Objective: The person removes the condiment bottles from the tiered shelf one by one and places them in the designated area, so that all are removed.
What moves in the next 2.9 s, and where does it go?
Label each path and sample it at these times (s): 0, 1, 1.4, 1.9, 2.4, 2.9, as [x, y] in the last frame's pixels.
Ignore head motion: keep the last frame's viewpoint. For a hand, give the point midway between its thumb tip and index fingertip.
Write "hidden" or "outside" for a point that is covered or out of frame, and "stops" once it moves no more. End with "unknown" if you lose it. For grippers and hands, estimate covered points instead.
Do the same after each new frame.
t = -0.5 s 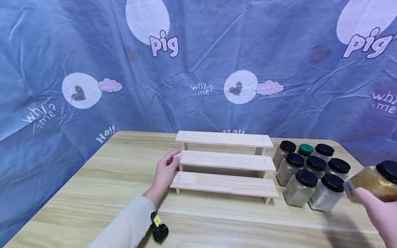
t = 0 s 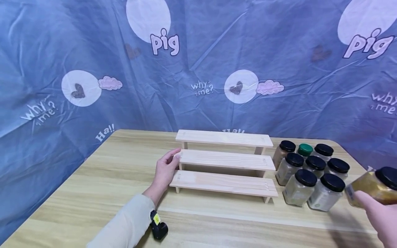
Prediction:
black-lidded jar of yellow spice: [375, 187] [361, 193] [355, 195] stops

